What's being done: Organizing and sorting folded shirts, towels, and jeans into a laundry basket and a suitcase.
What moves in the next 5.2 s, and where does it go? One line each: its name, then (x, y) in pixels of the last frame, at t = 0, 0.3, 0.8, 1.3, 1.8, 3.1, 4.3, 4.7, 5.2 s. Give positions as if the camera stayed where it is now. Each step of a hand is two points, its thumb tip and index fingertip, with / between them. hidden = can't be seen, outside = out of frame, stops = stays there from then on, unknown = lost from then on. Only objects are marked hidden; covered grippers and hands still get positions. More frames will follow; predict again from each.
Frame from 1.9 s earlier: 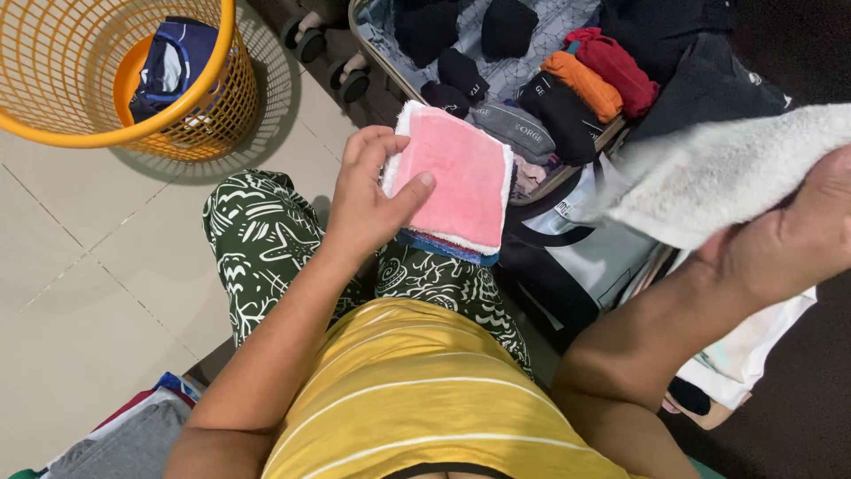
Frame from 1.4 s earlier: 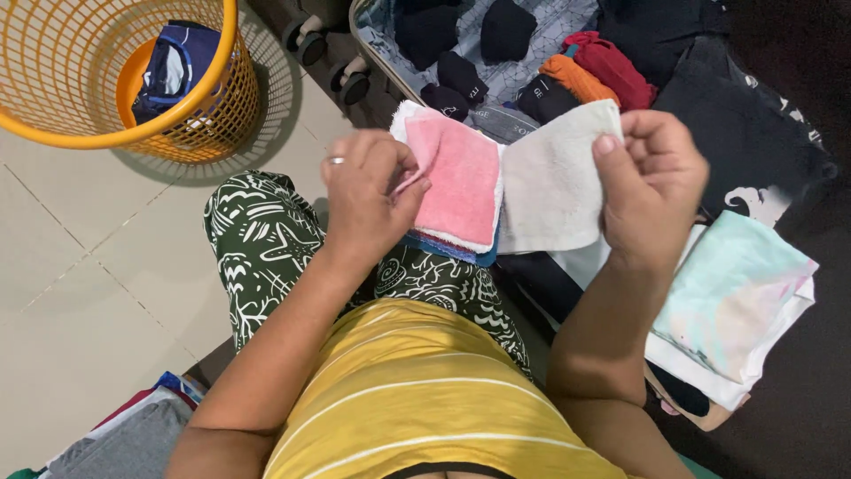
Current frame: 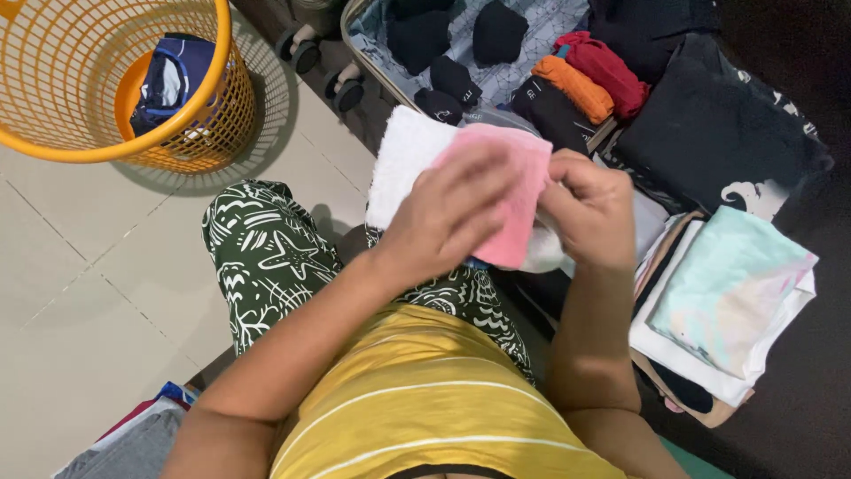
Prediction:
pale grey-white washcloth: (543, 247) (570, 274) (627, 274) (679, 180) (600, 154) hidden (512, 95) (573, 155) (725, 159)
pink washcloth: (503, 193) (532, 238) (599, 238) (591, 175) (563, 168) (552, 77) (503, 122) (562, 186) (687, 220)
left hand: (505, 227)/(520, 176) (536, 218)/(582, 154) (595, 215)/(646, 175) (565, 173)/(586, 162) (570, 194)/(609, 167) (501, 45)/(498, 11) (489, 133)/(493, 97) (544, 160)/(546, 117) (496, 199)/(495, 163)
right hand: (538, 187)/(530, 184) (572, 220)/(559, 207) (649, 220)/(628, 209) (748, 147)/(746, 125) (606, 152)/(651, 85) (579, 204)/(606, 197) (550, 177)/(578, 142) (602, 184)/(593, 152) (774, 199)/(771, 179)

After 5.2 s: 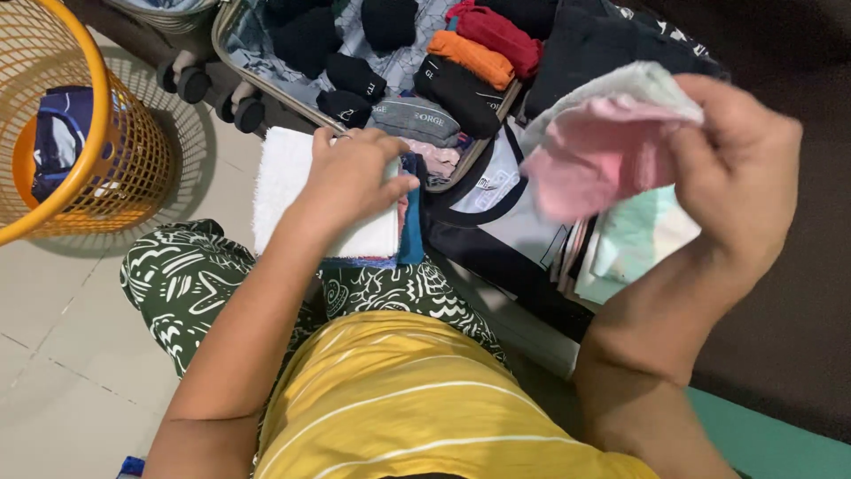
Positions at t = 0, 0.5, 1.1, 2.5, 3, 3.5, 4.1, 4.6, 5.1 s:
pale grey-white washcloth: (618, 88) (516, 169) (506, 184) (547, 168) stops
pink washcloth: (601, 157) (568, 177) (568, 177) (568, 177) hidden hidden hidden hidden hidden
white terry towel: (319, 197) (319, 197) (319, 197) (357, 182) (328, 154) (456, 116) (501, 218) (490, 202) (504, 223)
left hand: (414, 185)/(404, 148) (418, 181)/(409, 150) (417, 182)/(408, 154) (330, 174)/(327, 146) (321, 188)/(319, 163) (400, 165)/(396, 110) (455, 165)/(481, 154) (425, 172)/(466, 138) (492, 245)/(507, 192)
right hand: (666, 118)/(658, 99) (486, 243)/(508, 208) (533, 149)/(550, 163) (399, 207)/(411, 198) (366, 192)/(380, 120) (471, 170)/(485, 103) (530, 235)/(521, 204) (482, 246)/(490, 220) (528, 205)/(512, 215)

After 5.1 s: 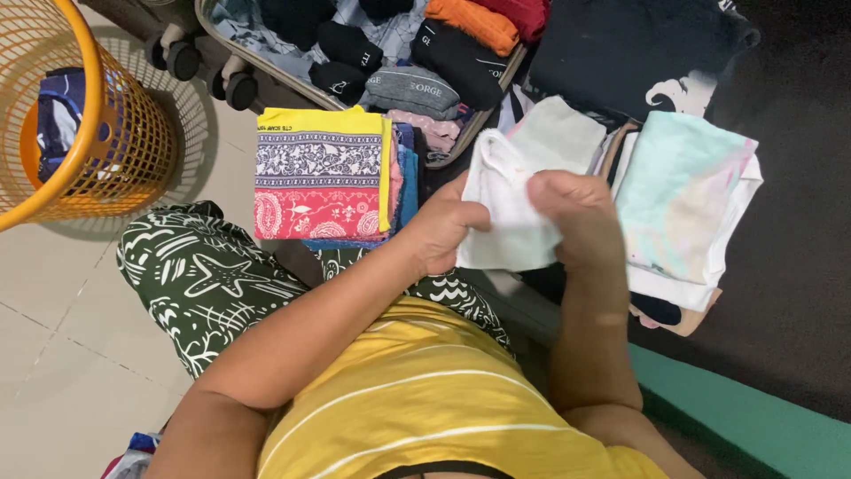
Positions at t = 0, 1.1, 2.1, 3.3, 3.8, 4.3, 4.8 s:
white terry towel: (508, 202) (515, 209) (531, 167) (485, 172) stops
yellow and red paisley bandana: (322, 174) (322, 174) (322, 174) (334, 155) (331, 137) (327, 117) (330, 81)
yellow cloth with rainbow stripes: hidden hidden hidden hidden (350, 204) (340, 149) (325, 124)
left hand: (495, 225)/(513, 172) (513, 207)/(522, 198) (500, 256)/(521, 209) (361, 218)/(351, 206) (340, 180)/(330, 171) (332, 167)/(324, 140) (252, 120)/(274, 81)
right hand: (533, 184)/(516, 195) (543, 244)/(536, 223) (600, 139)/(618, 121) (430, 182)/(425, 164) (378, 219)/(373, 199) (365, 167)/(365, 159) (391, 157)/(403, 122)

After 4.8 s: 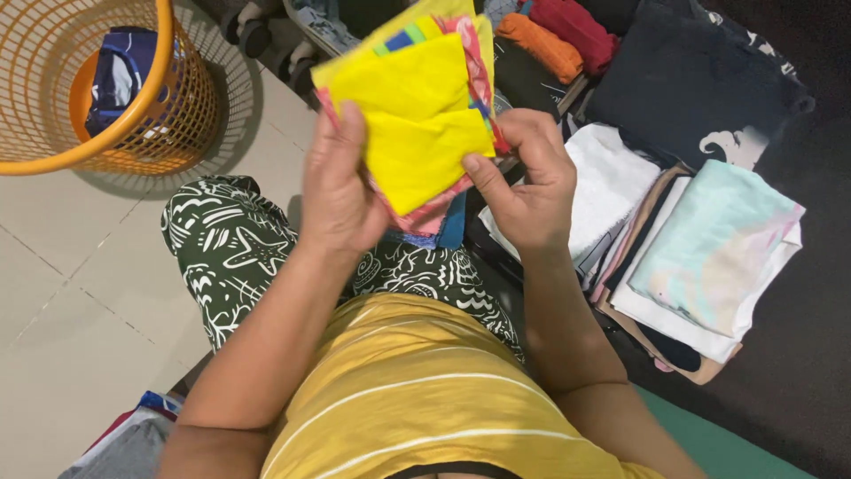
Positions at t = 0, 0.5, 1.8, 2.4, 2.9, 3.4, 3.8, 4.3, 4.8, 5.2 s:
yellow and red paisley bandana: (406, 80) (467, 106) (478, 210) (492, 210) (502, 196) (549, 153) (490, 167) (465, 156) (412, 154) (307, 237)
yellow cloth with rainbow stripes: (415, 120) (475, 159) (580, 170) (708, 93) (710, 97) (698, 93) stops
left hand: (351, 106)/(373, 72) (458, 156)/(446, 124) (462, 166)/(488, 157) (460, 172)/(481, 165) (463, 165)/(487, 152) (499, 196)/(470, 117) (456, 160)/(481, 146) (329, 133)/(371, 124) (385, 172)/(408, 158) (241, 269)/(255, 230)
right hand: (468, 161)/(487, 129) (510, 154)/(530, 129) (622, 151)/(622, 114) (768, 112)/(790, 97) (677, 74)/(746, 39) (568, 174)/(557, 138) (529, 172)/(519, 131) (594, 134)/(585, 116) (461, 203)/(410, 174) (280, 218)/(261, 170)

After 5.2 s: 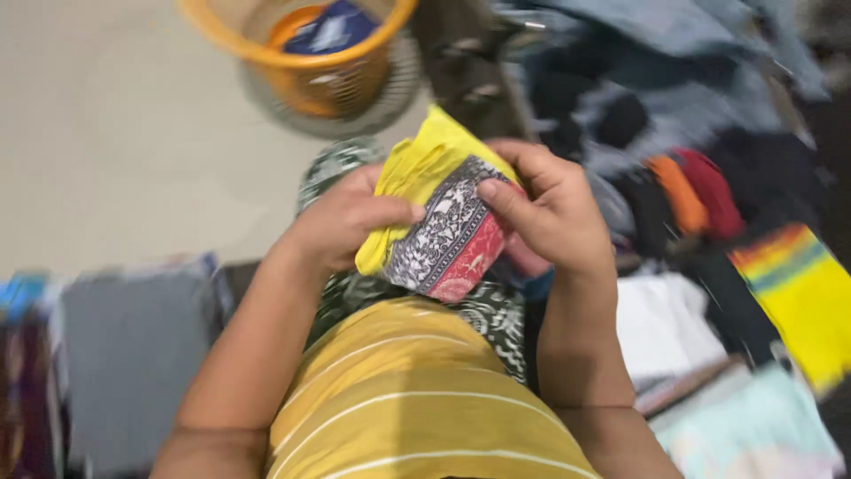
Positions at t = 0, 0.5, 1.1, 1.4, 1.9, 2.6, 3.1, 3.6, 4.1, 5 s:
yellow and red paisley bandana: (441, 213) (157, 281) (111, 327) (148, 338) stops
pink terry towel: (525, 255) (525, 255) (525, 255) (525, 255) (564, 184) (591, 184) (590, 192) (625, 177) (708, 226) (680, 302)
left hand: (419, 213)/(442, 187) (49, 315)/outside (116, 247)/(100, 237) (379, 163)/(390, 145) (503, 188)/(510, 169) (545, 174)/(559, 109) (546, 174)/(565, 154) (568, 164)/(551, 138) (668, 231)/(724, 143) (603, 334)/(624, 279)
right hand: (479, 192)/(487, 145) (115, 259)/(113, 260) (154, 280)/(144, 261) (400, 204)/(400, 187) (581, 210)/(601, 185) (616, 193)/(608, 197) (620, 204)/(630, 203) (562, 240)/(573, 236) (636, 230)/(604, 203) (740, 298)/(744, 291)

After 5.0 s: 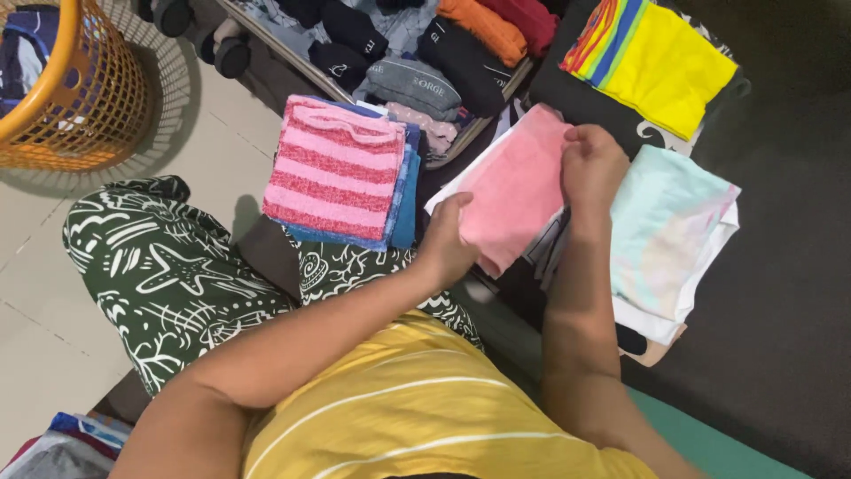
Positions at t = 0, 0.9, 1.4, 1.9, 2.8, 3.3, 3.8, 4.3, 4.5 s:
pink and red striped towel: (335, 168) (353, 162) (358, 161) (412, 172) (538, 181) (528, 173) (530, 180) (508, 192) (508, 189)
left hand: (479, 249)/(468, 188) (334, 184)/(330, 174) (321, 182)/(304, 137) (322, 171)/(345, 138) (458, 218)/(474, 206) (458, 234)/(472, 219) (471, 252)/(480, 232) (457, 281)/(517, 227) (467, 257)/(517, 227)
right hand: (576, 138)/(574, 130) (384, 145)/(394, 131) (384, 205)/(389, 186) (455, 142)/(431, 138) (582, 155)/(584, 132) (574, 135)/(585, 115) (585, 140)/(607, 134) (535, 121)/(538, 122) (560, 99)/(553, 118)

